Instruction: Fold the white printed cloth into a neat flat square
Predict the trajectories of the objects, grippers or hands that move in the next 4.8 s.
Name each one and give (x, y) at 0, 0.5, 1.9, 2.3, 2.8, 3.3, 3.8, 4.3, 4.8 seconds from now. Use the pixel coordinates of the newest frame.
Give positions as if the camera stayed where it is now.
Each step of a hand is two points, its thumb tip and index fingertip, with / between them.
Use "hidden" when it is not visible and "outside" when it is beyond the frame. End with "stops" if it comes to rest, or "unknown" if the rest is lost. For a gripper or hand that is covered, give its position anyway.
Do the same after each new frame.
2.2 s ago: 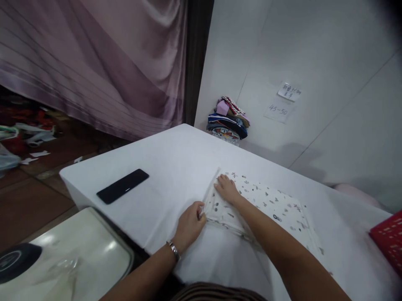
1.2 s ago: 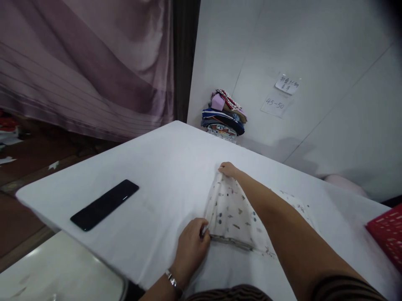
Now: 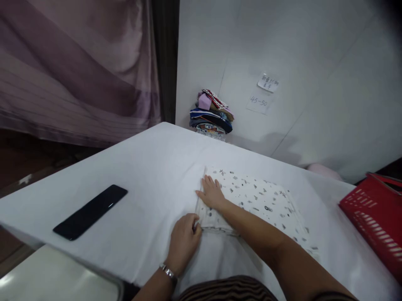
left hand: (195, 227)/(199, 223) (197, 223)/(198, 220) (200, 219)/(196, 214) (201, 220)/(197, 215) (200, 221)/(197, 215) (205, 221)/(201, 217) (238, 232)/(237, 227) (233, 231)/(230, 226) (227, 230)/(222, 222)
right hand: (197, 188)/(203, 177) (205, 199)/(209, 185) (284, 225)/(286, 215) (256, 195)/(258, 184) (250, 207)/(248, 194) (270, 223)/(263, 209) (285, 248)/(277, 232) (337, 252)/(328, 245) (313, 236)/(323, 249)

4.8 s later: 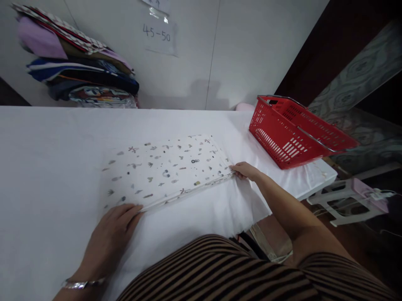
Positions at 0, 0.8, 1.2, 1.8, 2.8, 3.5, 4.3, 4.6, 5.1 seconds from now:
left hand: (141, 216)/(141, 208) (132, 216)/(136, 210) (131, 217)/(134, 211) (131, 217)/(134, 211) (132, 216)/(135, 210) (131, 218)/(135, 210) (132, 219)/(138, 212) (129, 221)/(132, 216) (126, 212)/(129, 195)
right hand: (229, 167)/(235, 172) (229, 166)/(233, 167) (228, 171)/(233, 171) (226, 174)/(231, 173) (229, 172)/(231, 171) (229, 174)/(231, 173) (232, 174)/(235, 169) (234, 176)/(235, 171) (234, 177)/(232, 169)

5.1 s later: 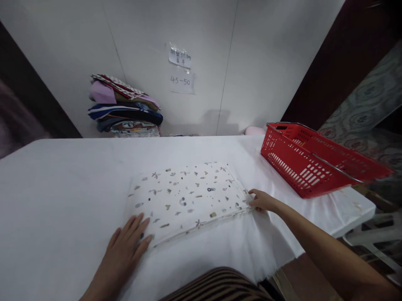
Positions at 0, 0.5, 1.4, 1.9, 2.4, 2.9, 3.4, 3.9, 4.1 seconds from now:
left hand: (145, 239)/(148, 221) (185, 239)/(186, 215) (197, 238)/(199, 215) (184, 217)/(182, 200) (176, 188)/(170, 178) (167, 183)/(160, 175) (146, 175)/(140, 178) stops
right hand: (251, 205)/(247, 195) (249, 203)/(248, 195) (252, 204)/(249, 196) (221, 188)/(222, 176) (211, 179)/(213, 168) (213, 170)/(215, 164) (220, 164)/(222, 162) (221, 160)/(222, 159) (221, 161)/(222, 159)

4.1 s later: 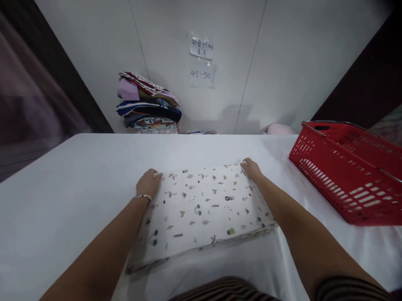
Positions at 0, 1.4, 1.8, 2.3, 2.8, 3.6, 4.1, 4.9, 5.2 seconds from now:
white printed cloth: (203, 206) (206, 206) (206, 206) (206, 206) (206, 206) (212, 205) (220, 207) (232, 197) (230, 196)
left hand: (161, 173)/(158, 174) (186, 196)/(181, 182) (182, 198)/(177, 184) (180, 208)/(177, 193) (157, 216)/(150, 203) (152, 218)/(149, 227) (184, 192)/(179, 195) (214, 201)/(212, 191) (215, 203)/(211, 192)
right hand: (242, 164)/(242, 161) (207, 191)/(208, 177) (207, 199)/(208, 184) (209, 222)/(208, 201) (208, 235)/(207, 212) (194, 229)/(196, 206) (203, 206)/(200, 194) unknown

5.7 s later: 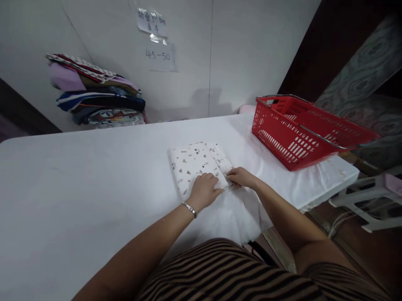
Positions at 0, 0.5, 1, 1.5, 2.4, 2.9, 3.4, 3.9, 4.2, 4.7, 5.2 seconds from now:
left hand: (221, 190)/(218, 186) (226, 180)/(224, 181) (225, 190)/(227, 184) (211, 185)/(209, 176) (203, 153)/(205, 153) (210, 146)/(214, 147) (205, 153)/(204, 145) (207, 189)/(203, 175) (204, 200)/(204, 187) (207, 196)/(206, 185) (212, 191)/(208, 179)
right hand: (227, 179)/(227, 180) (227, 181)/(224, 176) (224, 175)/(222, 173) (221, 177)/(220, 169) (224, 181)/(221, 167) (235, 176)/(231, 168) (238, 178)/(233, 169) (238, 179)/(233, 169) (239, 178)/(234, 169) (231, 175)/(227, 163) (214, 168)/(214, 158)

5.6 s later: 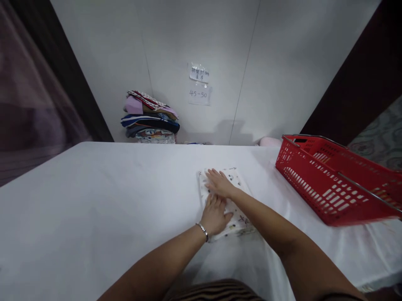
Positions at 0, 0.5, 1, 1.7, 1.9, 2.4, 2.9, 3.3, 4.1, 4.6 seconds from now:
white printed cloth: (224, 201) (224, 201) (224, 201) (228, 199) (210, 196) (195, 190) (194, 188) (189, 189) (193, 190) (193, 189)
left hand: (232, 212)/(227, 195) (231, 213)/(226, 197) (231, 213)/(226, 198) (210, 190)/(206, 187) (199, 176)/(198, 169) (172, 177)/(166, 175) (176, 164)/(172, 162) (154, 195)/(155, 191) (162, 211)/(167, 210) (159, 211)/(164, 207)
right hand: (206, 186)/(206, 174) (201, 182)/(201, 173) (218, 176)/(220, 169) (238, 185)/(241, 186) (229, 193)/(229, 195) (222, 175)/(222, 175) (218, 189)/(220, 189) (218, 195)/(216, 192) (222, 202)/(218, 199) (223, 203)/(218, 201)

